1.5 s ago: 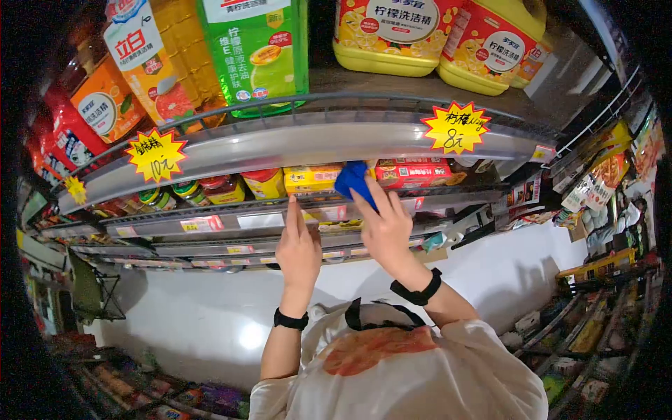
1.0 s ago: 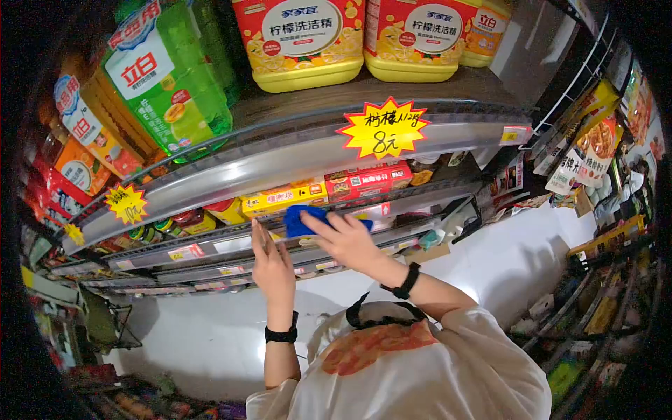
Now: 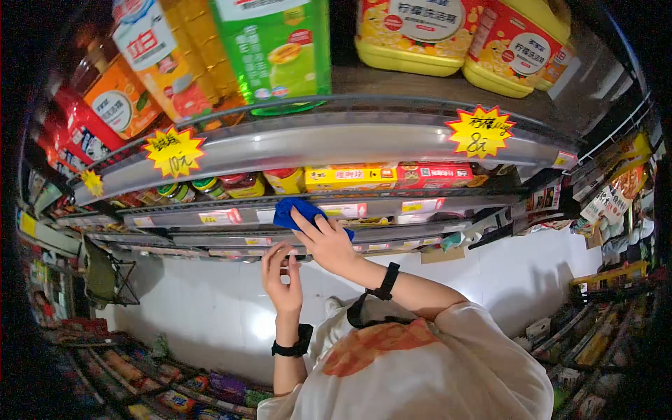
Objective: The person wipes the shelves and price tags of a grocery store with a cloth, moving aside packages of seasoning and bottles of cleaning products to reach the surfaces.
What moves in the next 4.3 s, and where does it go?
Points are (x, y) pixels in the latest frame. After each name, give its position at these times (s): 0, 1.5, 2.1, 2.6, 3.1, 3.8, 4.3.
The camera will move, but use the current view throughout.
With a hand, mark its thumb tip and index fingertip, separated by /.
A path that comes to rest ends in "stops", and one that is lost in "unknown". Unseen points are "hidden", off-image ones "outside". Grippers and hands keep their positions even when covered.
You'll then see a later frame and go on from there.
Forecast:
blue cleaning cloth: (299, 215) (441, 212) (504, 214) (433, 215) (287, 276) (159, 257) (151, 226)
left hand: (291, 258)/(290, 246) (358, 253)/(359, 243) (391, 248)/(392, 240) (339, 261)/(342, 252) (269, 277)/(290, 264) (145, 260)/(149, 252) (152, 225)/(139, 224)
right hand: (309, 243)/(299, 228) (443, 230)/(439, 222) (497, 213)/(516, 200) (418, 233)/(437, 204) (290, 286)/(279, 255) (339, 270)/(330, 248) (369, 272)/(356, 255)

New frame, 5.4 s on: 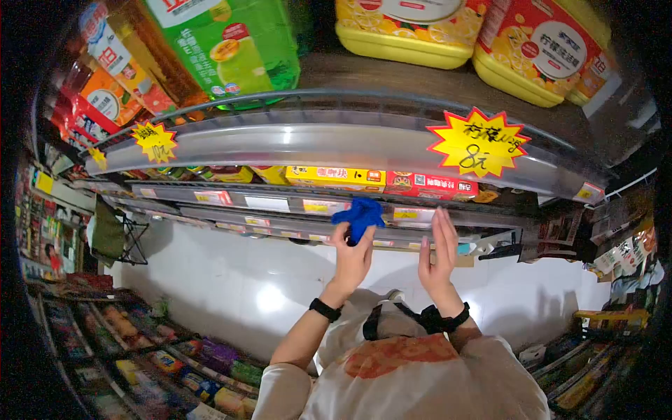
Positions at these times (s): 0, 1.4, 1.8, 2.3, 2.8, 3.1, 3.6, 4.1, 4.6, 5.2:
blue cleaning cloth: (360, 216) (295, 239) (357, 248) (338, 238) (461, 243) (465, 242) (386, 237) (233, 222) (219, 214) (231, 221)
left hand: (369, 240)/(374, 226) (298, 243)/(294, 225) (353, 246)/(349, 230) (333, 235)/(321, 225) (462, 233)/(467, 232) (467, 230)/(475, 232) (368, 227)/(380, 224) (225, 214)/(230, 212) (212, 201)/(206, 200) (221, 209)/(211, 203)
right hand: (426, 240)/(434, 216) (408, 233)/(422, 204) (417, 238)/(427, 206) (491, 281)/(502, 264) (511, 298)/(528, 282) (518, 296)/(537, 283) (484, 277)/(504, 259) (425, 279)/(447, 261) (398, 289)/(421, 273) (356, 262)/(367, 238)

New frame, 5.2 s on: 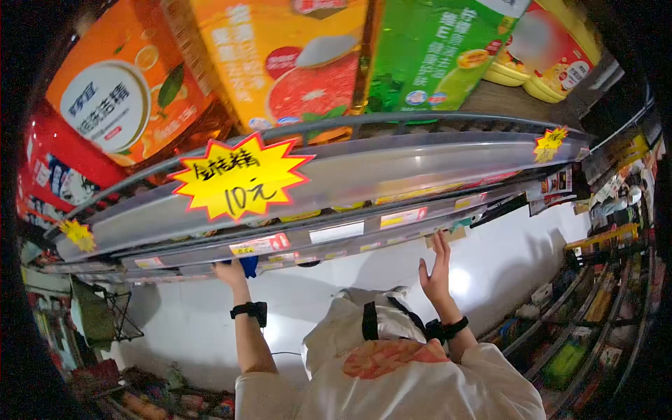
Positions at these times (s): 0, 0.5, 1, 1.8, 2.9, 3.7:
blue cleaning cloth: (248, 266) (313, 255) (341, 253) (362, 247) (364, 249) (205, 274)
left hand: (233, 256)/(218, 252) (301, 234)/(296, 230) (338, 239)/(329, 229) (355, 239)/(353, 225) (358, 240)/(360, 226) (197, 262)/(191, 253)
right hand: (425, 261)/(436, 234) (416, 262)/(420, 240) (442, 262)/(447, 239) (488, 251)/(494, 232) (456, 241)/(450, 219) (387, 286)/(372, 270)

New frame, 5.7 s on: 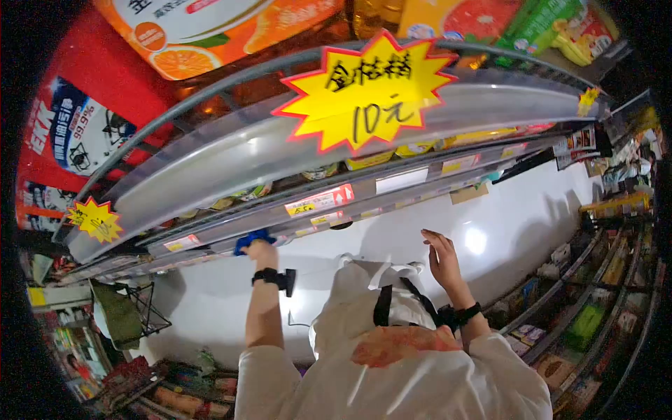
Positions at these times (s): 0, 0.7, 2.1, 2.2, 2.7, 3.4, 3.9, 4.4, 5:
blue cleaning cloth: (254, 240) (312, 230) (491, 229) (491, 234) (488, 226) (556, 139) (549, 144) (550, 148) (512, 181)
left hand: (260, 242)/(258, 230) (304, 221)/(305, 217) (492, 244)/(480, 234) (489, 243)/(478, 234) (477, 231)/(470, 225) (475, 240)/(470, 235) (478, 231)/(473, 226) (455, 237)/(448, 230) (444, 233)/(437, 227)
right hand: (434, 247)/(424, 233) (482, 248)/(479, 234) (499, 224)/(487, 220) (498, 226)/(487, 222) (508, 224)/(490, 209) (547, 158)/(556, 144) (543, 157)/(546, 148) (547, 161)/(550, 153) (517, 194)/(517, 179)

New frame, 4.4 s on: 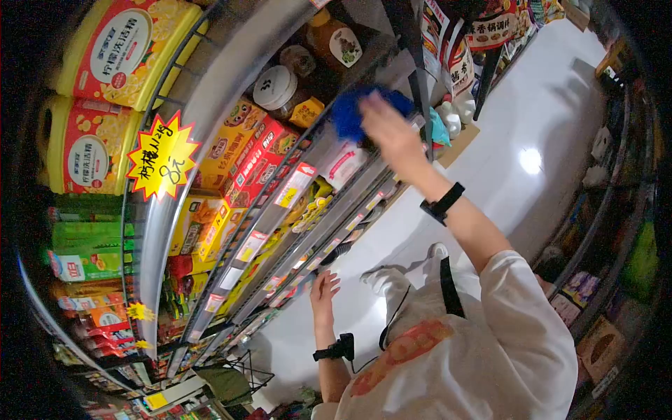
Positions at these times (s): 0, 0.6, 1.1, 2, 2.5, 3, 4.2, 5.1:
blue cleaning cloth: (364, 112) (389, 170) (409, 133) (384, 160) (321, 253) (341, 281) (196, 359) (192, 346)
left hand: (327, 280)/(329, 272) (331, 274)/(330, 266) (330, 285)/(332, 279) (322, 297)/(325, 293) (303, 298)/(313, 285) (345, 291)/(332, 278) (198, 355)/(197, 361) (203, 342)/(188, 341)
right hand: (378, 132)/(367, 121) (411, 178)/(399, 159) (400, 152)/(405, 132) (380, 166)/(387, 150) (323, 250)/(315, 244) (353, 273)/(346, 258) (317, 302)/(316, 290) (302, 313)/(300, 304)

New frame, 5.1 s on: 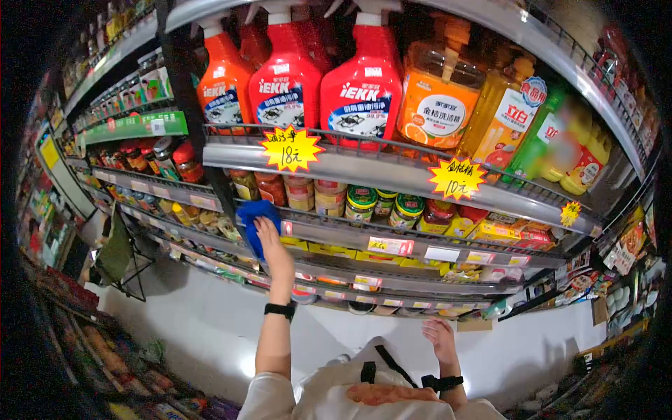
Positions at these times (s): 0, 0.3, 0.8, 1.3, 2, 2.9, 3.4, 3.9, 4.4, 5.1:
blue cleaning cloth: (257, 226) (329, 264) (388, 317) (396, 320) (553, 242) (484, 194) (412, 183) (400, 179) (371, 180) (400, 175)
left hand: (277, 242)/(268, 218) (326, 285)/(318, 259) (372, 320)/(372, 309) (378, 335)/(369, 339) (357, 331)/(364, 327) (340, 317)/(349, 316) (329, 323)/(337, 320) (303, 326)/(313, 322) (300, 330)/(309, 326) (334, 309)/(339, 309)
right hand: (435, 324)/(431, 318) (414, 312)/(408, 302) (404, 323)/(399, 320) (395, 338)/(408, 303) (538, 246)/(555, 236) (475, 224)/(476, 197) (406, 215)/(398, 181) (389, 209)/(387, 176) (388, 214)/(378, 176) (396, 208)/(391, 174)

